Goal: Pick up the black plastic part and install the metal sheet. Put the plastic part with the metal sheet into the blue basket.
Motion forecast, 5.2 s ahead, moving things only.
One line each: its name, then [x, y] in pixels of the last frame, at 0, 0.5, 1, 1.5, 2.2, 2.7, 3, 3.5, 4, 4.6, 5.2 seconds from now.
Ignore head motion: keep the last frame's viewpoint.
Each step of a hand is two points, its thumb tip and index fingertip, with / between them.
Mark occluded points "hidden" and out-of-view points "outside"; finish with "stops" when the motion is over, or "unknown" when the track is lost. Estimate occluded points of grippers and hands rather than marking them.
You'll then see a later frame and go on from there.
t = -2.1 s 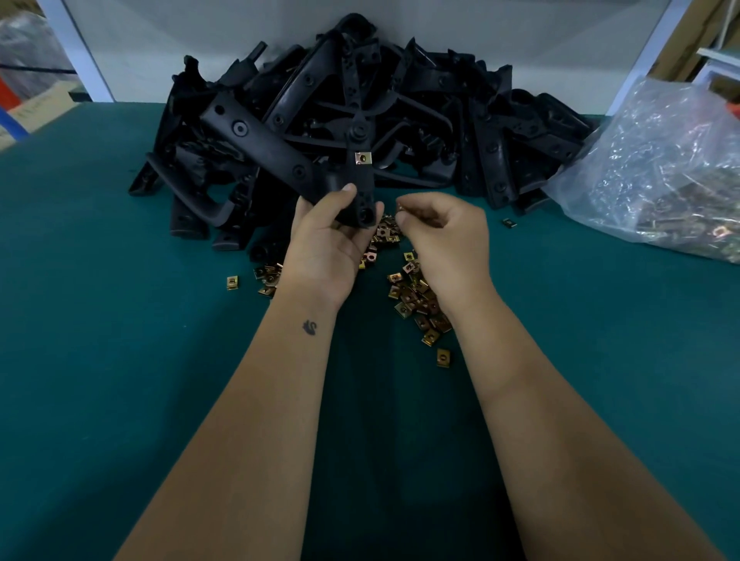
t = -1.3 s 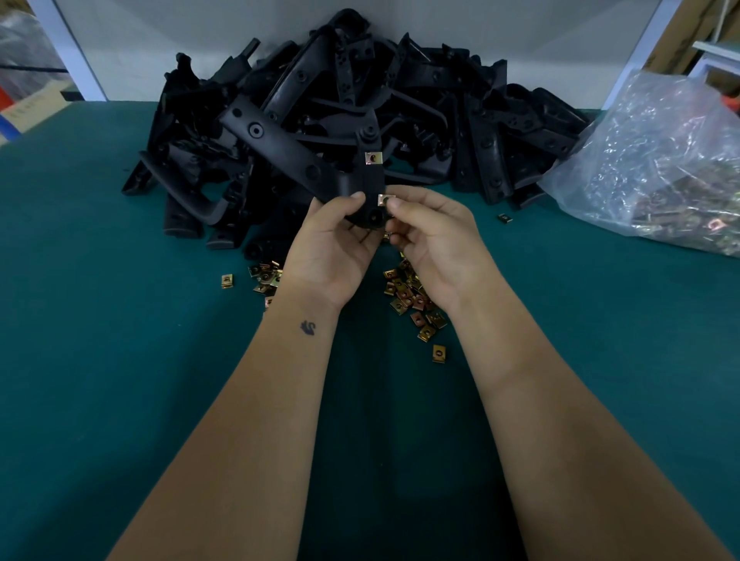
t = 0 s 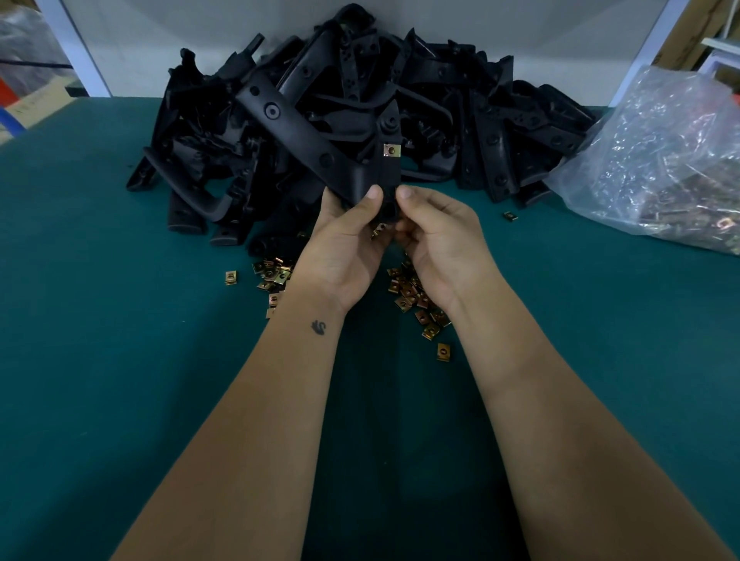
black plastic bracket: [335, 169] [337, 172] [340, 177] [364, 179] outside outside hidden hidden hidden hidden hidden
black plastic bracket: [283, 222] [283, 222] [283, 222] [283, 222] [283, 222] hidden hidden hidden [294, 215] [295, 204] [400, 182]
small brass metal clip: [396, 193] [398, 189] [400, 185] [434, 171] hidden hidden hidden hidden hidden hidden hidden
left hand: [382, 192]/[375, 162] [376, 194]/[380, 174] [381, 199]/[384, 178] [385, 193]/[389, 195] outside outside outside outside [336, 209]/[341, 186] [324, 214]/[316, 214] [366, 198]/[387, 168]
right hand: [394, 197]/[391, 197] [389, 186]/[382, 186] [385, 190]/[400, 199] [430, 182]/[440, 183] outside outside unknown

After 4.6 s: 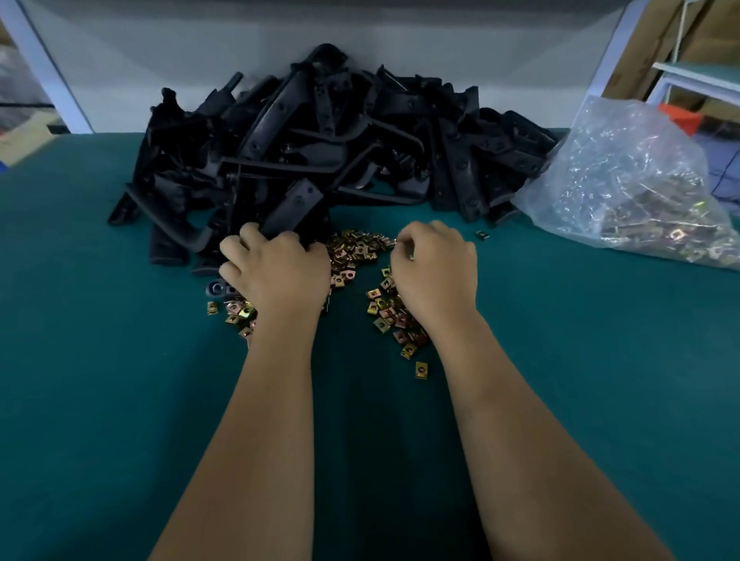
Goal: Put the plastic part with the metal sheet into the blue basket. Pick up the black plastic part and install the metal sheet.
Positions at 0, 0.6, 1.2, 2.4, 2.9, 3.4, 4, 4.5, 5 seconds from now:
black plastic bracket: [275, 231] [374, 208] [384, 216] [299, 203] [266, 203] [273, 206] [331, 209] [337, 213] [342, 218]
left hand: [303, 241]/[296, 241] [340, 226]/[359, 197] [380, 242]/[375, 205] [332, 218]/[324, 205] [313, 205]/[291, 198] [321, 208]/[299, 201] [372, 218]/[358, 209] [373, 223]/[361, 225] [377, 228]/[366, 222]
right hand: [403, 239]/[396, 240] [419, 202]/[433, 193] [450, 196]/[457, 186] [383, 227]/[386, 216] [366, 255]/[362, 242] [367, 258]/[361, 249] [401, 218]/[396, 200] [410, 215]/[410, 200] [405, 218]/[400, 208]

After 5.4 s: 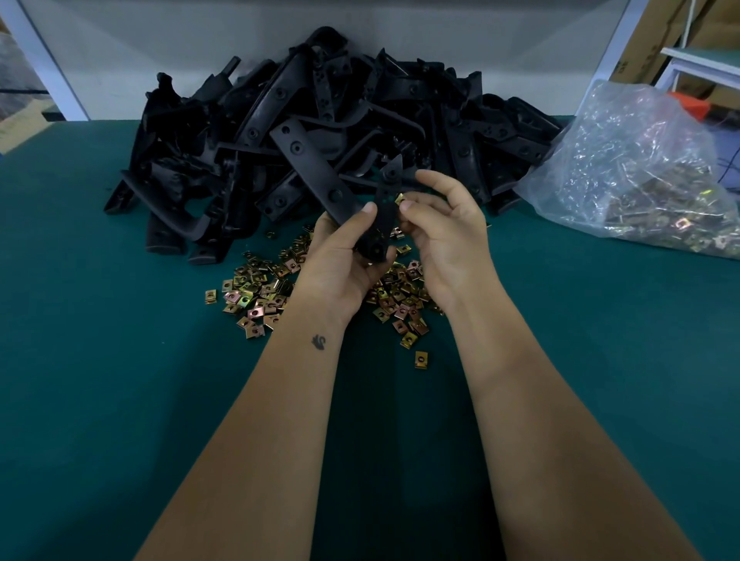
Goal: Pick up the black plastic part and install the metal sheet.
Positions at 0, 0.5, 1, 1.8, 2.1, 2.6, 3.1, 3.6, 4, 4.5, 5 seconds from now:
black plastic bracket: [341, 204] [346, 198] [352, 192] [344, 194] [338, 194] [346, 198] [349, 199] [354, 193] [350, 197] [348, 211] [338, 202]
left hand: [372, 207]/[364, 208] [377, 211]/[364, 204] [387, 206]/[366, 189] [378, 209]/[355, 197] [371, 212]/[349, 199] [380, 214]/[359, 206] [383, 211]/[363, 205] [392, 206]/[365, 197] [391, 206]/[365, 198] [386, 235]/[367, 205] [369, 226]/[358, 197]
right hand: [400, 207]/[412, 177] [399, 220]/[409, 178] [405, 199]/[415, 169] [393, 208]/[409, 195] [384, 213]/[403, 193] [388, 210]/[413, 196] [390, 209]/[417, 198] [396, 197]/[418, 200] [394, 201]/[419, 194] [372, 198]/[392, 202] [375, 190]/[385, 185]

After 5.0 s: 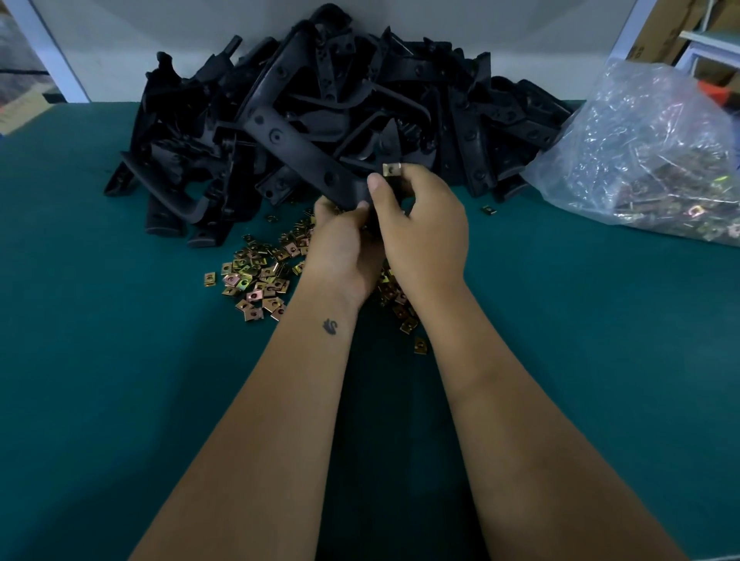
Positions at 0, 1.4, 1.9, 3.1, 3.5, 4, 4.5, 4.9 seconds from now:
black plastic bracket: [339, 184] [299, 179] [286, 177] [310, 174] [316, 174] [312, 172] [309, 169] [305, 163]
small brass metal clip: [392, 170] [345, 157] [330, 154] [358, 153] stops
small brass metal clip: hidden [389, 191] hidden [382, 181] [382, 179] [373, 189] [373, 195] hidden
left hand: [371, 210]/[359, 180] [328, 200]/[322, 183] [318, 200]/[310, 185] [338, 195]/[329, 173] [342, 194]/[336, 169] [339, 195]/[333, 171] [337, 194]/[326, 166] [337, 189]/[322, 161]
right hand: [376, 171]/[388, 167] [378, 202]/[378, 179] [368, 241]/[377, 240] [387, 191]/[389, 170] [387, 186]/[382, 173] [381, 186]/[371, 194] [376, 188]/[372, 193] [362, 200]/[364, 198]

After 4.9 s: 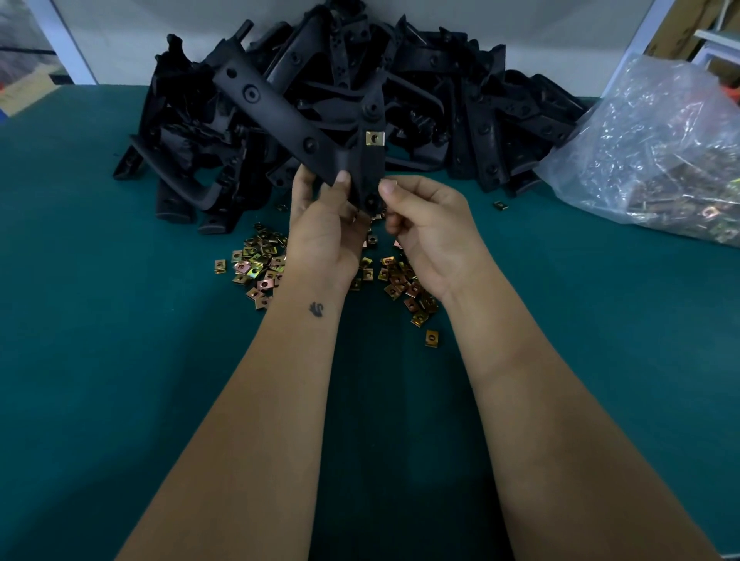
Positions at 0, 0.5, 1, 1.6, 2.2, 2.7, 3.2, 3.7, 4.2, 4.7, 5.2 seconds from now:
black plastic bracket: [319, 152] [328, 153] [339, 155] [326, 146] [333, 142] [336, 140] [328, 169] [329, 168] [337, 171] [387, 169] [445, 174]
small brass metal clip: [375, 139] [388, 157] [397, 176] [385, 152] [393, 149] [399, 144] [378, 138] [380, 136] [387, 129] [440, 128] [483, 103]
small brass metal clip: hidden hidden hidden [390, 193] hidden hidden [391, 177] [391, 180] [406, 168] [455, 167] [517, 129]
left hand: [350, 179]/[336, 150] [354, 186]/[344, 154] [354, 190]/[351, 152] [348, 177]/[338, 141] [357, 175]/[350, 145] [363, 175]/[355, 144] [362, 188]/[359, 180] [368, 187]/[363, 181] [354, 175]/[349, 160] [335, 169]/[339, 172] [416, 169]/[403, 168]
right hand: [376, 191]/[378, 189] [377, 203]/[385, 207] [377, 219]/[385, 220] [373, 197]/[381, 202] [378, 198]/[398, 204] [377, 191]/[406, 201] [374, 175]/[378, 182] [375, 174]/[394, 199] [391, 169]/[409, 169] [439, 171]/[447, 169] [468, 159]/[470, 157]

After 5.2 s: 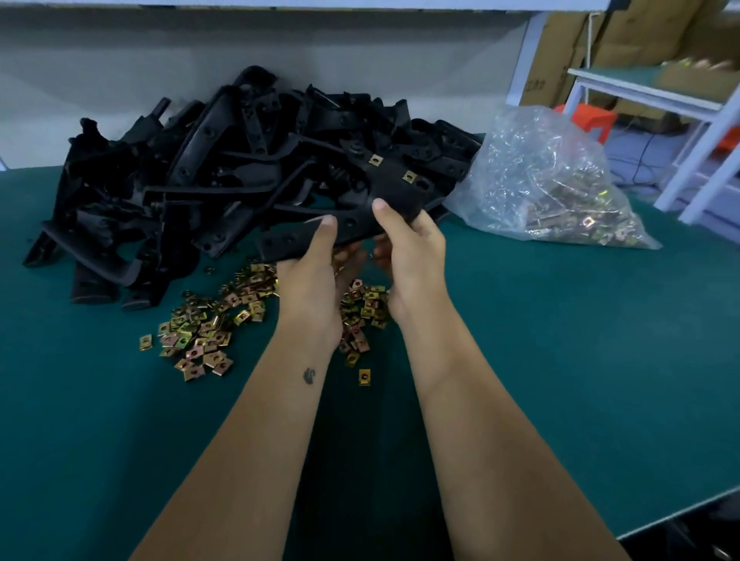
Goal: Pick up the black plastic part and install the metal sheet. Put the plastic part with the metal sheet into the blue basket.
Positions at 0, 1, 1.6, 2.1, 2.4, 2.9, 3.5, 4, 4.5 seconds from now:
black plastic bracket: [356, 222] outside hidden hidden hidden hidden hidden hidden hidden
black plastic bracket: [391, 156] [391, 156] [391, 156] [391, 156] [391, 156] [380, 170] [324, 158] [311, 222] [261, 219]
left hand: [329, 221]/[319, 220] outside [571, 287]/[609, 283] [327, 270]/[348, 270] [332, 264]/[351, 265] [338, 265]/[354, 268] [307, 228]/[306, 208] [290, 238]/[309, 214] [278, 232]/[279, 212]
right hand: [373, 207]/[375, 205] outside [627, 250]/[638, 231] [406, 229]/[417, 199] [421, 212]/[446, 190] [376, 216]/[374, 204] [360, 224]/[362, 198] [390, 220]/[404, 175] [375, 245]/[377, 235]

